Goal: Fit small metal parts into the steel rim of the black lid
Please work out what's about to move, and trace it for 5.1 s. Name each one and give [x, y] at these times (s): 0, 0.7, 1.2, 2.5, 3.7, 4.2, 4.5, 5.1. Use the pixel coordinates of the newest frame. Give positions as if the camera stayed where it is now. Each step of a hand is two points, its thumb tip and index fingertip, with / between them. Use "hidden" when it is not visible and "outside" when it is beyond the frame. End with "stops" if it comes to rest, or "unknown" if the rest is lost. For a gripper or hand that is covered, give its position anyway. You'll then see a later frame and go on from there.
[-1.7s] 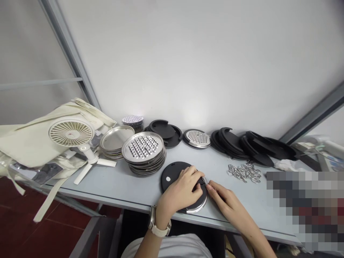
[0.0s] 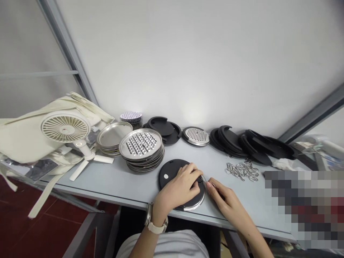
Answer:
left hand: [196, 183]/[205, 179] [197, 184]/[205, 180] [197, 184]/[205, 179] [196, 184]/[206, 175] [196, 183]/[210, 176] [196, 183]/[210, 175] [196, 183]/[211, 176] [196, 183]/[216, 175]

